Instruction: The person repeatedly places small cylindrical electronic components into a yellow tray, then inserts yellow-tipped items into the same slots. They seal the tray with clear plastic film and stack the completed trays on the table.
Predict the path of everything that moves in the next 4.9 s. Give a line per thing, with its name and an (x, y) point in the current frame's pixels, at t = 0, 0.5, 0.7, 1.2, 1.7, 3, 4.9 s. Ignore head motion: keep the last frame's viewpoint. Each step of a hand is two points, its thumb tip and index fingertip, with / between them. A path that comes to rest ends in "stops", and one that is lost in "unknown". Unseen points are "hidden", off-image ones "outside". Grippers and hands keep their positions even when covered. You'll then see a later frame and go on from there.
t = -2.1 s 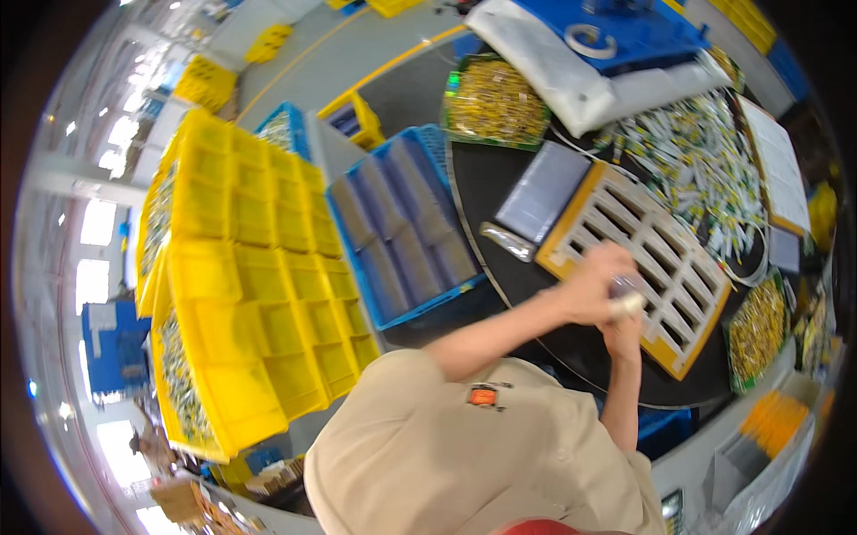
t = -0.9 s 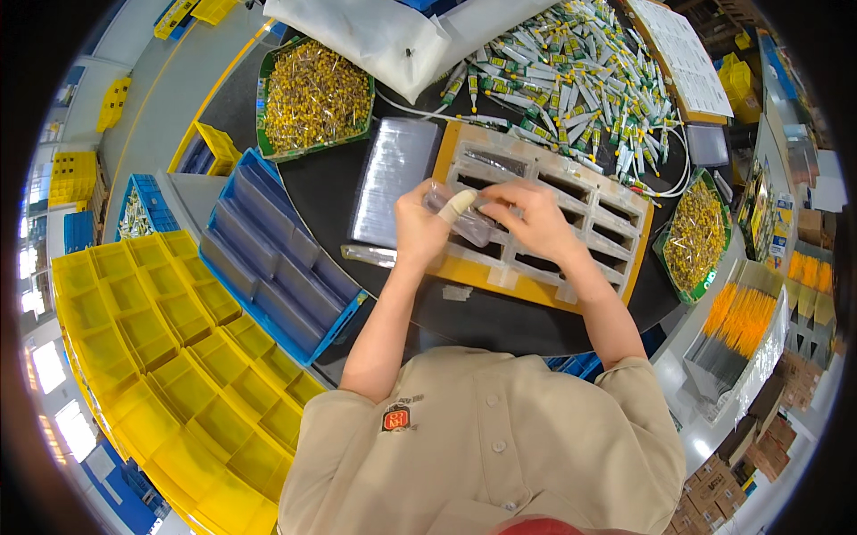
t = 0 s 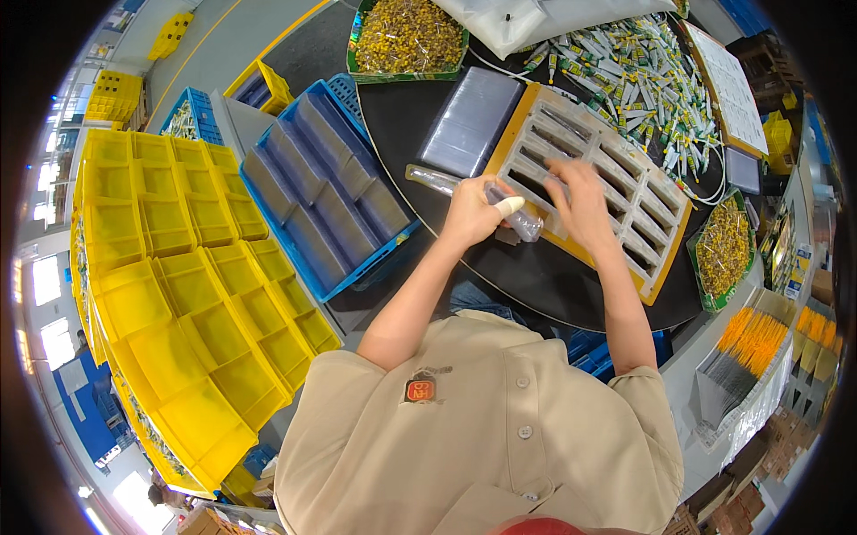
stack of clear plastic blisters: (513, 211) (514, 222) (518, 254) (549, 211) (563, 204) (575, 230) (618, 253)
left hand: (522, 201)/(510, 199) (528, 204)/(513, 208) (531, 253)/(517, 243) (555, 207)/(550, 202) (568, 193)/(557, 194) (582, 211)/(564, 216) (625, 241)/(613, 240)
right hand: (549, 184)/(551, 170) (535, 211)/(538, 206) (547, 195)/(549, 185) (573, 146)/(574, 139) (614, 156)/(616, 146) (588, 234)/(593, 230) (641, 242)/(642, 232)

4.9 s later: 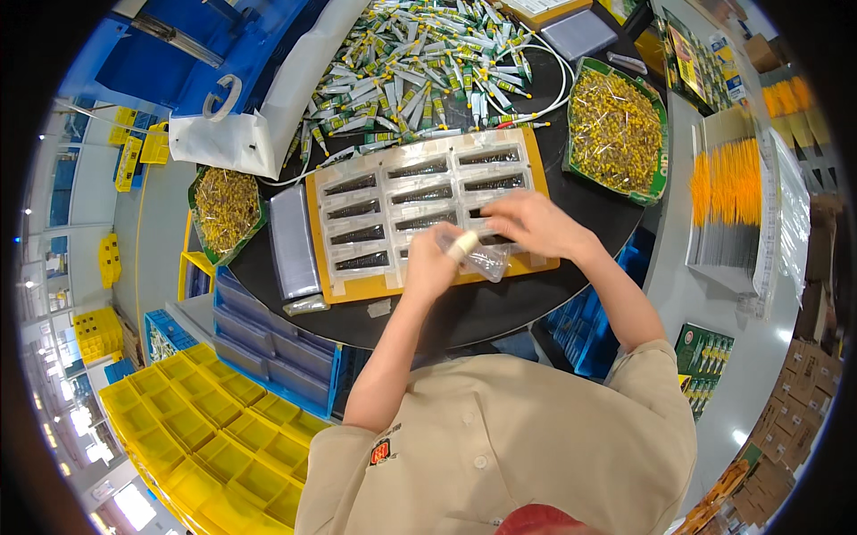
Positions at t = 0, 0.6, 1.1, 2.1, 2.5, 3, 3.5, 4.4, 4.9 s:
stack of clear plastic blisters: (474, 254) (334, 265) (259, 272) stops
small glue tube with yellow cap: hidden hidden hidden (475, 105) (507, 121) (489, 157) stops
small glue tube with yellow cap: hidden hidden hidden hidden hidden (463, 83) (415, 170) stops
small glue tube with yellow cap: hidden hidden hidden hidden hidden (378, 120) (360, 209) stops
small glue tube with yellow cap: hidden hidden hidden hidden hidden hidden hidden (323, 202) (366, 260)
small glue tube with yellow cap: hidden hidden hidden hidden hidden hidden hidden (362, 111) (361, 233)
left hand: (478, 235)/(471, 240) (265, 250)/(257, 240) (443, 280)/(438, 262) (472, 279)/(476, 232) (418, 161)/(409, 147) (389, 120)/(378, 120) (359, 217)/(366, 206) (321, 223)/(319, 211) (363, 276)/(368, 264)
right hand: (496, 220)/(490, 210) (450, 235)/(446, 227) (448, 267)/(436, 261) (476, 112)/(487, 95) (508, 131)/(509, 124) (480, 100)/(474, 75) (422, 155)/(422, 153) (385, 115)/(371, 112) (381, 185)/(378, 183)

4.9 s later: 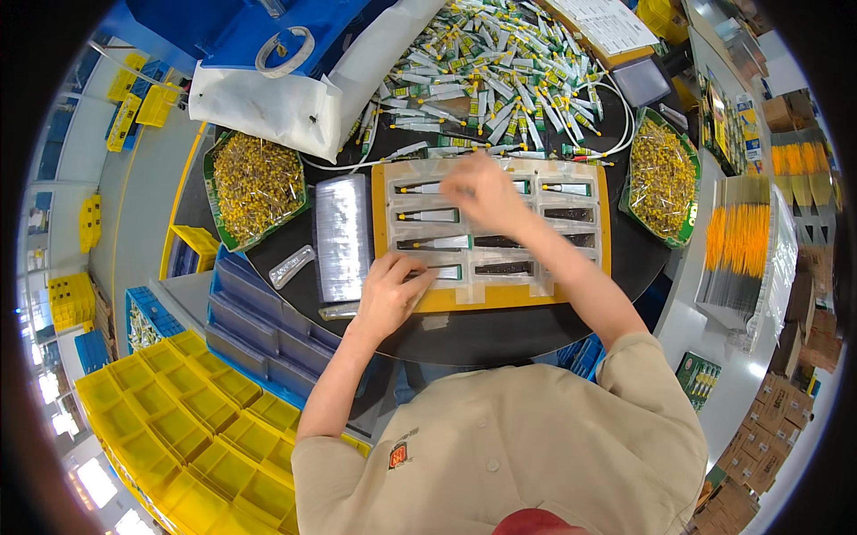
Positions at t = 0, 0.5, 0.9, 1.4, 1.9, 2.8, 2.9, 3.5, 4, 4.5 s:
small glue tube with yellow cap: hidden (529, 180) (506, 213) stops
small glue tube with yellow cap: hidden hidden (499, 131) (579, 205) (570, 213) stops
small glue tube with yellow cap: hidden hidden (431, 124) (505, 236) (511, 240) stops
small glue tube with yellow cap: hidden hidden hidden hidden (549, 122) (574, 239) stops
small glue tube with yellow cap: hidden hidden hidden hidden (506, 104) (512, 267) (515, 267) (506, 268) stops
small glue tube with yellow cap: hidden hidden hidden hidden hidden (603, 142) (606, 213) (588, 242) (573, 266) (573, 266)
left hand: (422, 286)/(433, 275) (474, 237)/(459, 183) (430, 145)/(436, 128) (491, 237)/(507, 225) (495, 136)/(512, 133) (492, 271)/(499, 263) (494, 269)/(499, 261) (567, 294)/(577, 247) (617, 210)/(626, 202) (665, 179)/(681, 169)
right hand: (452, 192)/(450, 190) (520, 183)/(515, 172) (505, 149)/(497, 140) (581, 201)/(580, 196) (550, 134)/(556, 126) (600, 162)/(603, 154) (600, 217)/(601, 209) (650, 195)/(659, 174) (646, 202)/(654, 188) (660, 202)/(667, 192)

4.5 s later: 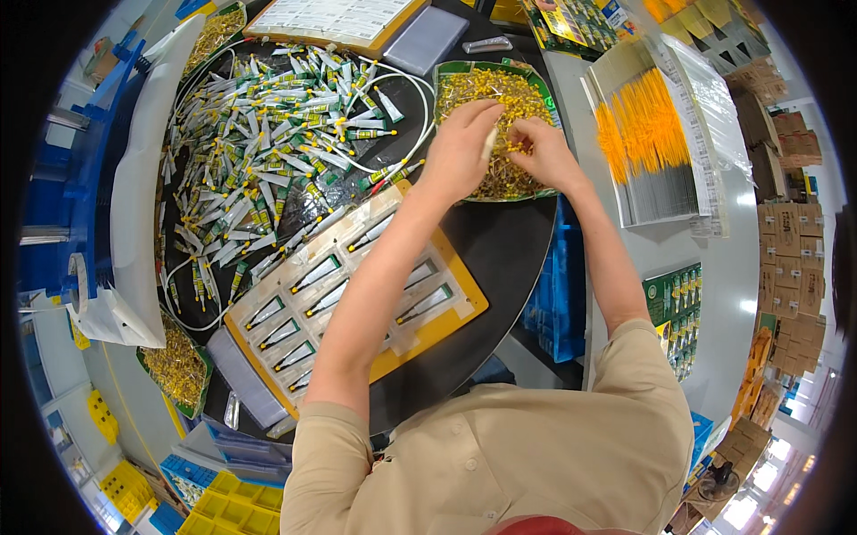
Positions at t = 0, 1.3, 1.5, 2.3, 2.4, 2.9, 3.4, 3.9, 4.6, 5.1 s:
bunch of yellow-headed pins: (493, 131) (515, 123) (460, 167) (274, 363) (271, 360) (305, 326) (302, 333) (299, 339) hidden hidden
left hand: (488, 135)/(501, 109) (518, 137)/(516, 126) (448, 189)/(451, 183) (275, 374)/(279, 371) (274, 371)/(277, 367) (301, 334)/(300, 328) (334, 330)/(337, 323) (300, 350)/(295, 333) (189, 359)/(177, 353) (180, 362)/(176, 363)
right hand: (512, 154)/(513, 138) (521, 126)/(515, 118) (462, 172)/(456, 162) (289, 302)/(285, 300) (297, 311)/(289, 308) (342, 253)/(330, 246) (344, 325)/(329, 318) (397, 226)/(397, 221) (438, 267)/(430, 263) (402, 303)/(389, 294)

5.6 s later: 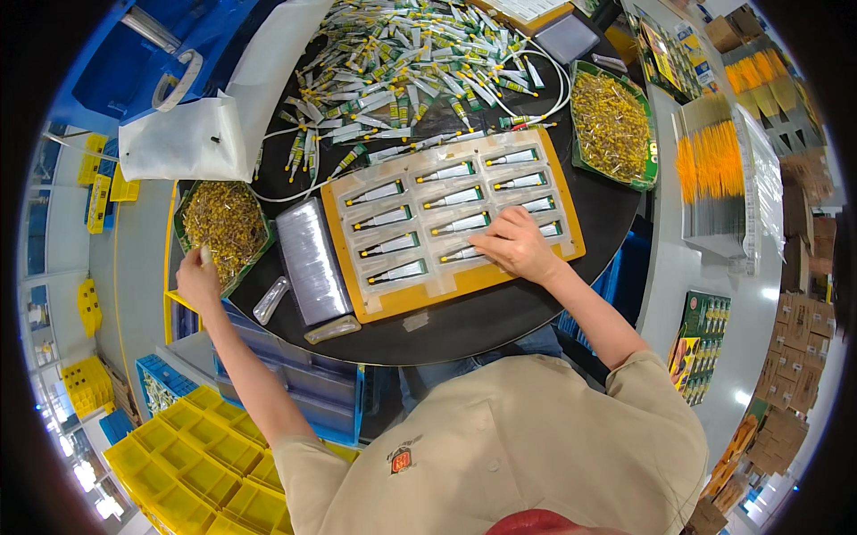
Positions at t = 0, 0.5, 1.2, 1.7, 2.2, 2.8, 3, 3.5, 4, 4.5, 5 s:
white printed backing card: hidden hidden (744, 153) (753, 175) (679, 175) (456, 241) (453, 245) (376, 255) (240, 215) hidden hidden
sealed blister card with white printed back: outside outside outside outside outside outside outside outside (596, 127) (508, 236) (471, 249)
round black turntable: (408, 114) (408, 114) (408, 114) (408, 114) (408, 114) (408, 114) (410, 108) (411, 110) (420, 122) (407, 120) (400, 152)
left hand: (204, 248)/(199, 251) (389, 286)/(387, 275) (399, 308)/(397, 282) (372, 296)/(363, 274) (317, 281)/(303, 261) (435, 228)/(418, 190) (434, 232)/(416, 193) (399, 203)/(370, 166) (451, 387)/(454, 375) (274, 324)/(286, 314) (332, 348)/(342, 352)
right hand: (481, 247)/(472, 239) (548, 200)/(548, 195) (743, 186)/(745, 185) (743, 193)/(740, 189) (716, 271)/(721, 243) (559, 279)/(551, 270) (642, 194)/(635, 191) (587, 268)/(568, 267) (605, 205)/(603, 193) (528, 230)/(514, 208) (448, 250)/(425, 242)

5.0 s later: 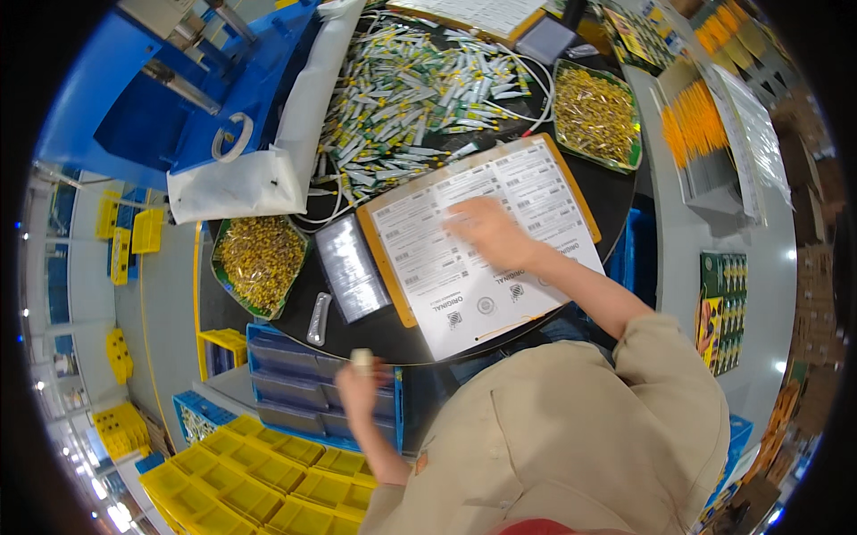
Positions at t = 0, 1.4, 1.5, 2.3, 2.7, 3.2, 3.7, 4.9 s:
sealed blister card with white printed back: (482, 241) (729, 314) (726, 319) (721, 276) stops
stack of clear plastic blisters: hidden (379, 303) (418, 295) (411, 262) (420, 277) (434, 297) (445, 314) (487, 281)
left hand: (367, 356)/(377, 360) (383, 320)/(371, 308) (409, 315)/(400, 301) (414, 249)/(410, 253) (417, 260)/(416, 271) (430, 282)/(428, 289) (443, 297)/(438, 305) (487, 265)/(484, 273)
right hand: (463, 247)/(441, 242) (718, 294)/(717, 287) (694, 283)/(692, 274) (411, 211)/(399, 201) (425, 254)/(422, 246) (434, 257)/(425, 247) (441, 272)/(437, 262) (492, 235)/(489, 225)

